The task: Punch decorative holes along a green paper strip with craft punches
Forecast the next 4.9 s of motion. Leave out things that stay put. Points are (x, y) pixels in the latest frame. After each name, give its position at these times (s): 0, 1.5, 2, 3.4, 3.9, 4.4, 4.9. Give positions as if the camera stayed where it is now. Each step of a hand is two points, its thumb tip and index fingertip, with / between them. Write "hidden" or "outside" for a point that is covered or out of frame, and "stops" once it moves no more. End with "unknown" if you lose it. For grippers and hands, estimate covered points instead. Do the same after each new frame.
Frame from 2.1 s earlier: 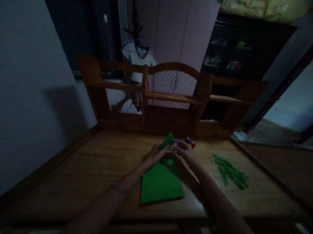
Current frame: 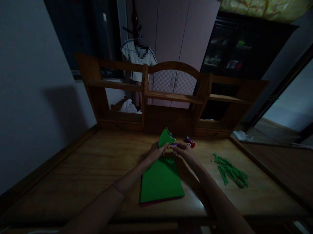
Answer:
purple craft punch: (175, 145) (184, 147) (184, 147) (183, 147) (181, 148) (178, 149) (176, 149)
right hand: (174, 147)/(172, 146) (178, 146)/(177, 146) (177, 146)/(177, 146) (176, 146)/(176, 146) (174, 148)/(173, 149) (183, 142)/(180, 143) (174, 151)/(172, 146)

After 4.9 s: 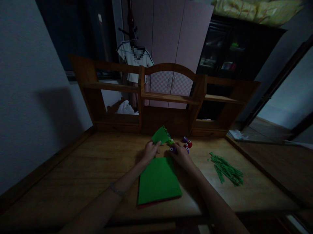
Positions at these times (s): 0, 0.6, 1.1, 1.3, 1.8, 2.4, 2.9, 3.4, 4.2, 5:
lime green craft punch: (170, 142) (170, 142) (170, 142) (170, 142) (170, 142) (170, 145) (172, 146) (182, 140) (179, 140) (174, 142)
right hand: (171, 152)/(170, 146) (172, 151)/(169, 145) (178, 145)/(176, 143) (178, 145)/(176, 141) (172, 147)/(167, 141) (169, 149)/(168, 144) (171, 148)/(170, 145) (184, 139)/(181, 139) (178, 141)/(177, 139) (175, 144)/(173, 143)

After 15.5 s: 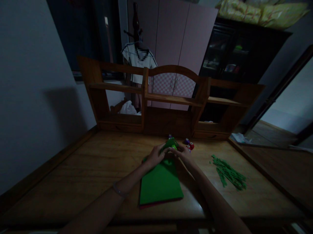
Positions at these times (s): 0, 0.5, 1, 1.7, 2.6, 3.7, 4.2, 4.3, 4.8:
small green paper strip: (169, 144) (169, 144) (169, 144) (165, 139) (164, 141) (160, 138) stops
lime green craft punch: (174, 148) (174, 148) (175, 148) (175, 147) (181, 146) (173, 146) (175, 146) (175, 146) (179, 143)
left hand: (170, 149)/(171, 151) (170, 149)/(171, 151) (171, 150)/(170, 155) (166, 145)/(165, 151) (166, 145)/(164, 149) (163, 142)/(161, 149) stops
right hand: (172, 148)/(171, 148) (172, 148)/(171, 148) (173, 148)/(173, 149) (177, 144)/(174, 149) (184, 141)/(178, 146) (172, 149)/(173, 147) (175, 148)/(175, 147) (174, 148)/(176, 147) (178, 145)/(179, 145)

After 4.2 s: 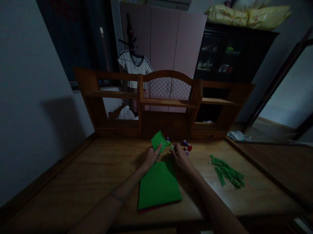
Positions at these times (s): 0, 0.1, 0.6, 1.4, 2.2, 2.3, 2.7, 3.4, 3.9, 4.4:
purple craft punch: hidden hidden (174, 154) (173, 151) (167, 150) stops
lime green craft punch: (172, 148) (173, 148) (177, 145) (176, 144) (171, 150) (171, 150) (162, 153) stops
red craft punch: (176, 149) (176, 149) (176, 149) (176, 149) (176, 149) (176, 149) (176, 149) (176, 149) (176, 148) (174, 143)
right hand: (172, 150)/(173, 149) (172, 150)/(173, 149) (176, 147)/(176, 147) (177, 145)/(177, 144) (172, 150)/(172, 148) (172, 151)/(171, 149) (168, 155)/(165, 151) (181, 147)/(179, 143) (175, 150)/(174, 147) (175, 147)/(175, 141)

